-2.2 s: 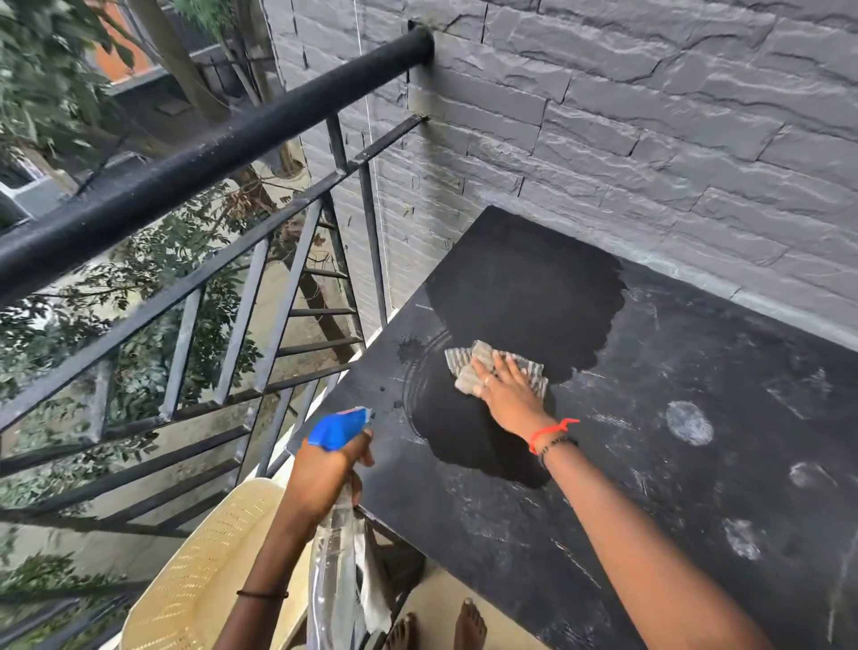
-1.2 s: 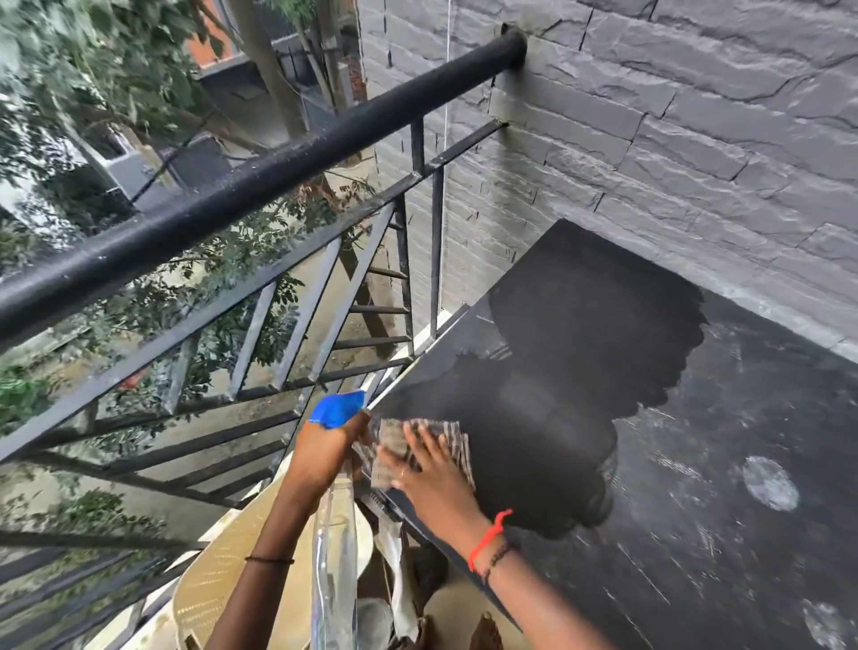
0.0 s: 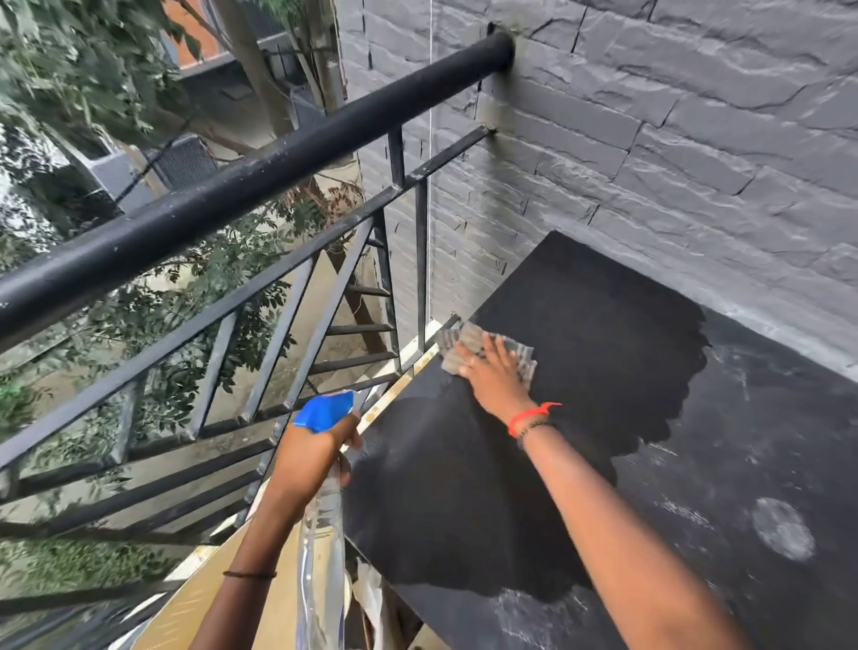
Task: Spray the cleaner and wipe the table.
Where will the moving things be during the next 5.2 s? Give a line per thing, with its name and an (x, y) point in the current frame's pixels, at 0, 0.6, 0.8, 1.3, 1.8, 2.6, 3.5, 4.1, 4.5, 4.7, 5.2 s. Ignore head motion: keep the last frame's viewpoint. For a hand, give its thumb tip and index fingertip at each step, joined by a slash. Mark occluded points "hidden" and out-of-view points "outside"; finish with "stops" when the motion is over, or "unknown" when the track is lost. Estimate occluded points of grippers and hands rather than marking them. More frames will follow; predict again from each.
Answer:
clear spray bottle with blue nozzle: (322, 529) (344, 493) (341, 490) (333, 491) (313, 515) (387, 588) outside outside outside outside outside
checked cleaning cloth: (488, 355) (519, 336) (485, 328) (527, 329) (408, 538) (504, 631) outside outside outside outside (595, 603)
left hand: (359, 417)/(351, 428) (373, 394)/(368, 404) (368, 397)/(365, 408) (359, 394)/(356, 413) (336, 403)/(337, 414) (432, 466)/(437, 482) (615, 600)/(602, 631) (764, 628)/outside outside outside (596, 582)/(589, 610)
right hand: (473, 359)/(460, 340) (512, 345)/(502, 314) (475, 335)/(457, 309) (518, 337)/(508, 312) (393, 591)/(385, 577) outside/(466, 625) outside outside outside outside outside/(552, 604)

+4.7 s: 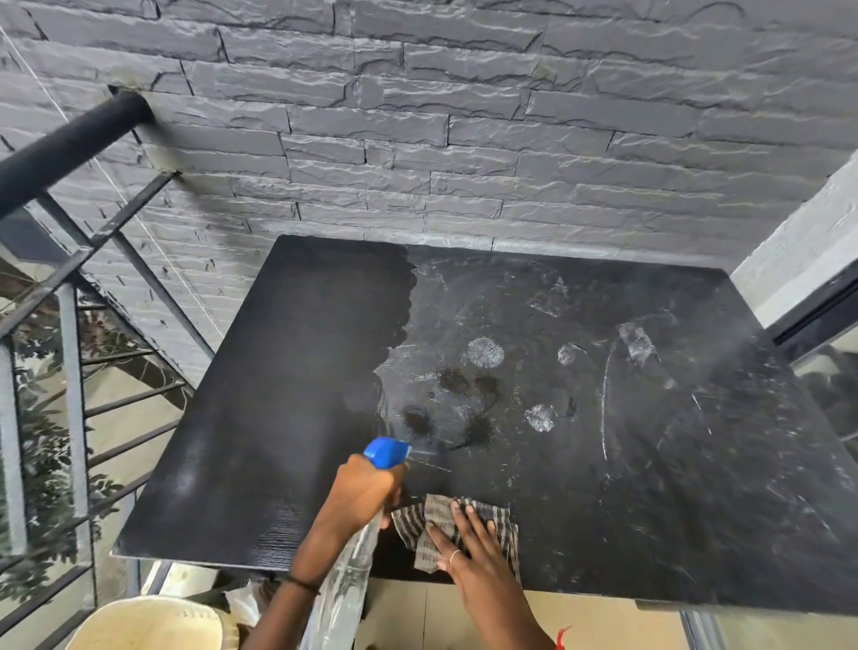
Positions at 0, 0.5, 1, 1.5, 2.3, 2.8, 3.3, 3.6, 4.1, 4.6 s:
clear spray bottle with blue nozzle: (354, 558) (297, 541) (291, 501) (280, 481) (291, 424) (294, 411) (304, 383) (324, 373) (388, 353) (435, 344)
checked cleaning cloth: (459, 535) (394, 469) (473, 427) (418, 491) (435, 446) (384, 362) (461, 348) (388, 354) (493, 358) (495, 362)
left hand: (404, 469)/(395, 494) (329, 434)/(333, 454) (320, 404)/(319, 425) (309, 385)/(306, 397) (311, 338)/(312, 350) (309, 333)/(310, 340) (321, 304)/(322, 315) (343, 301)/(340, 316) (405, 285)/(407, 295) (468, 268)/(461, 281)
right hand: (442, 555)/(437, 506) (385, 518)/(368, 491) (469, 453)/(455, 411) (408, 539)/(390, 501) (435, 485)/(410, 453) (382, 374)/(366, 366) (462, 379)/(446, 344) (386, 366)/(368, 356) (486, 365)/(474, 345) (482, 364)/(470, 358)

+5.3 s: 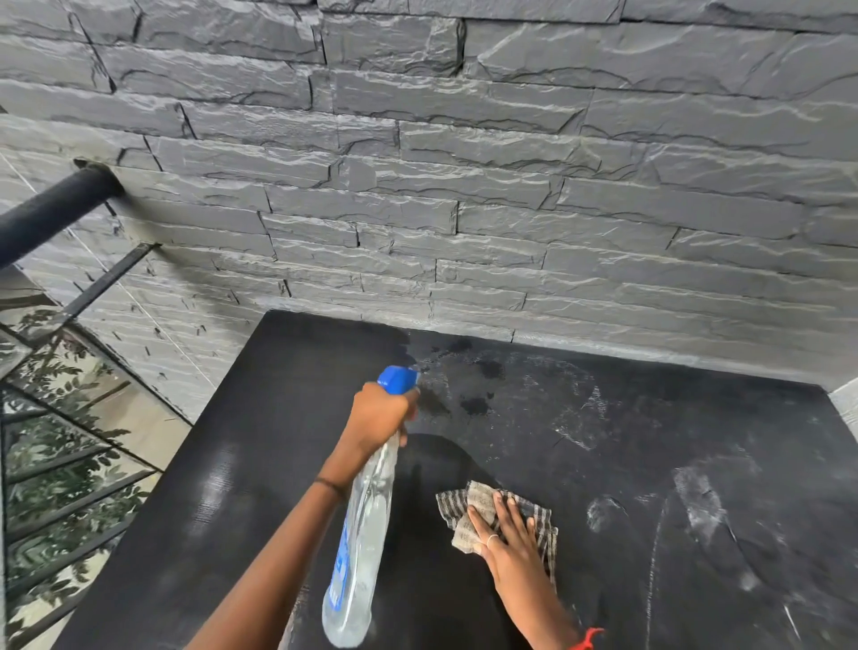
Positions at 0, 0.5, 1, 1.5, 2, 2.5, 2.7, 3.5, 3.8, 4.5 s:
clear spray bottle with blue nozzle: (369, 509) (359, 526) (275, 492) (283, 461) (296, 440) (301, 428) (295, 423) (299, 429) (309, 430) (423, 461)
checked cleaning cloth: (499, 520) (502, 510) (401, 424) (508, 428) (414, 385) (488, 365) (413, 347) (518, 365) (430, 391) (484, 455)
left hand: (412, 401)/(410, 417) (407, 421)/(403, 435) (301, 392)/(298, 405) (304, 359)/(303, 368) (321, 350)/(318, 364) (324, 341)/(321, 356) (318, 340)/(314, 354) (324, 342)/(321, 353) (340, 342)/(336, 352) (470, 370)/(465, 386)
right hand: (488, 528)/(476, 492) (488, 516)/(481, 481) (389, 452)/(376, 425) (507, 456)/(491, 413) (406, 396)/(395, 370) (470, 370)/(483, 346) (408, 358)/(391, 330) (509, 381)/(498, 359) (426, 405)/(409, 383) (475, 492)/(456, 479)

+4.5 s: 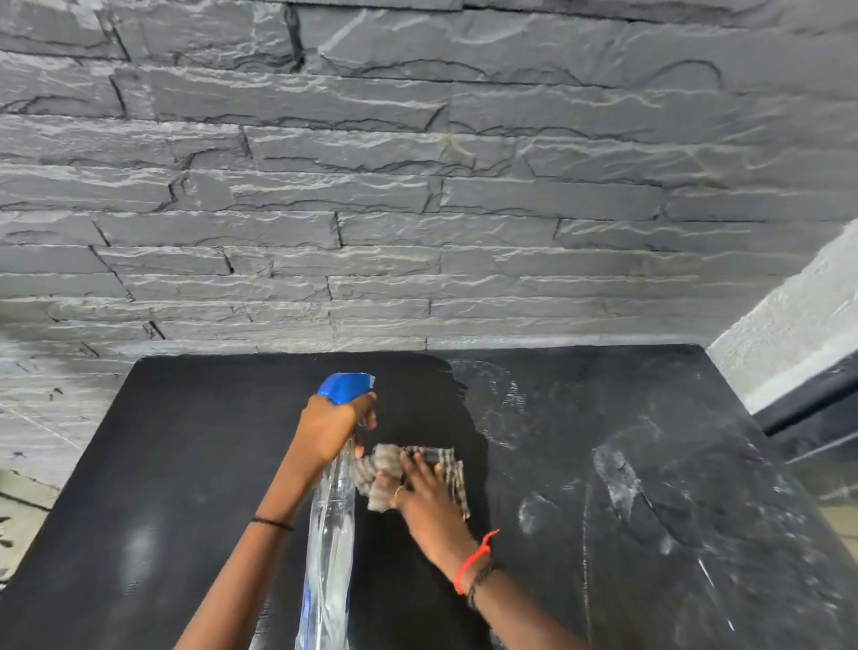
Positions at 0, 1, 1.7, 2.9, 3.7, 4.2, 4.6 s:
clear spray bottle with blue nozzle: (331, 516) (452, 552) (386, 647) (364, 575) (398, 504) (388, 477) (365, 479)
checked cleaning cloth: (412, 478) (451, 539) (454, 544) (481, 519) (474, 442) (554, 411) (453, 411)
left hand: (374, 399)/(370, 418) (523, 433)/(514, 440) (479, 539)/(484, 523) (406, 449)/(398, 451) (430, 405)/(423, 405) (418, 381)/(414, 387) (392, 381)/(391, 387)
right hand: (407, 522)/(386, 511) (435, 586)/(418, 548) (446, 620)/(424, 573) (487, 557)/(451, 534) (471, 457)/(447, 434) (558, 441)/(535, 404) (449, 425)/(430, 400)

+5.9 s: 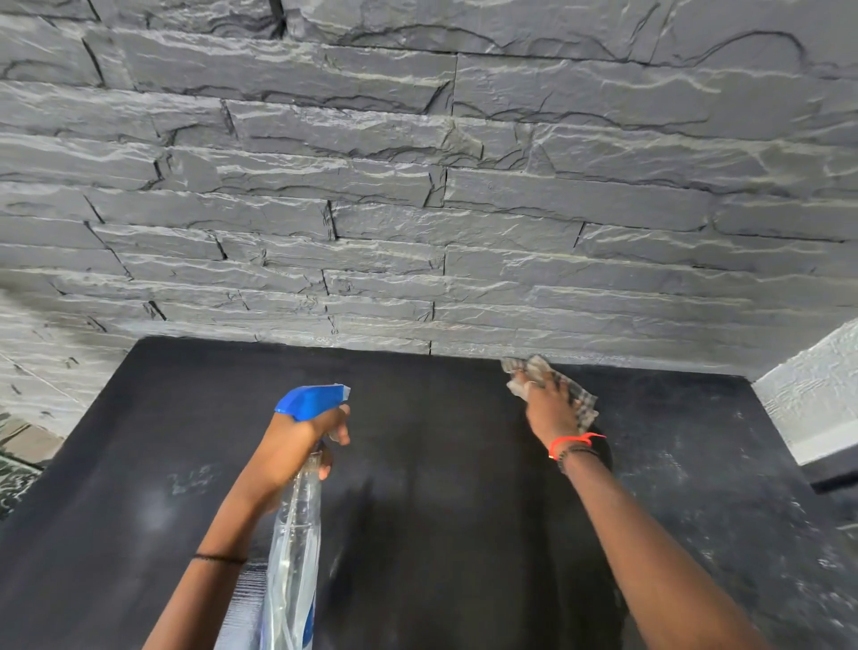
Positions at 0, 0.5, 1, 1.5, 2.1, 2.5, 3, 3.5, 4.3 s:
clear spray bottle with blue nozzle: (295, 525) (309, 594) outside outside outside outside outside outside outside
checked cleaning cloth: (550, 389) (483, 461) (591, 541) (588, 535) (586, 542) (542, 606) outside outside outside
left hand: (351, 412)/(343, 414) (363, 456)/(362, 458) (388, 556)/(387, 542) outside outside outside outside outside outside
right hand: (531, 403)/(519, 381) (485, 488)/(446, 459) (597, 581)/(547, 526) (588, 560)/(545, 513) (590, 569)/(542, 530) (549, 641)/(490, 596) outside outside outside

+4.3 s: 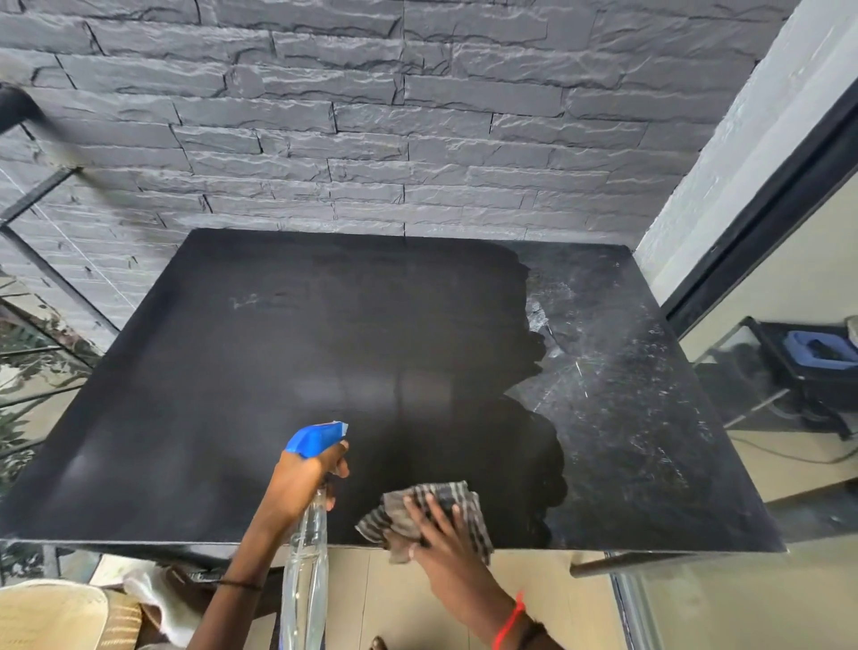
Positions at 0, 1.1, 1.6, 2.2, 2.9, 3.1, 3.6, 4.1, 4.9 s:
clear spray bottle with blue nozzle: (308, 547) (399, 495) (473, 497) (592, 509) (552, 503) (586, 522) (551, 486) (531, 473) (518, 456)
checked cleaning cloth: (428, 520) (558, 465) (651, 522) (664, 529) (717, 519) (724, 509) (603, 447) (706, 446) (639, 422)
left hand: (342, 445)/(343, 452) (452, 410)/(445, 424) (540, 424)/(529, 438) (661, 446)/(653, 463) (603, 445)/(596, 461) (644, 463)/(631, 473) (597, 411)/(582, 419) (561, 397)/(561, 401) (547, 377)/(543, 388)
right hand: (428, 575)/(407, 560) (560, 501)/(522, 461) (626, 611)/(617, 549) (643, 604)/(647, 567) (681, 552)/(679, 508) (708, 533)/(689, 494) (601, 483)/(571, 463) (708, 468)/(674, 434) (640, 441)/(606, 406)

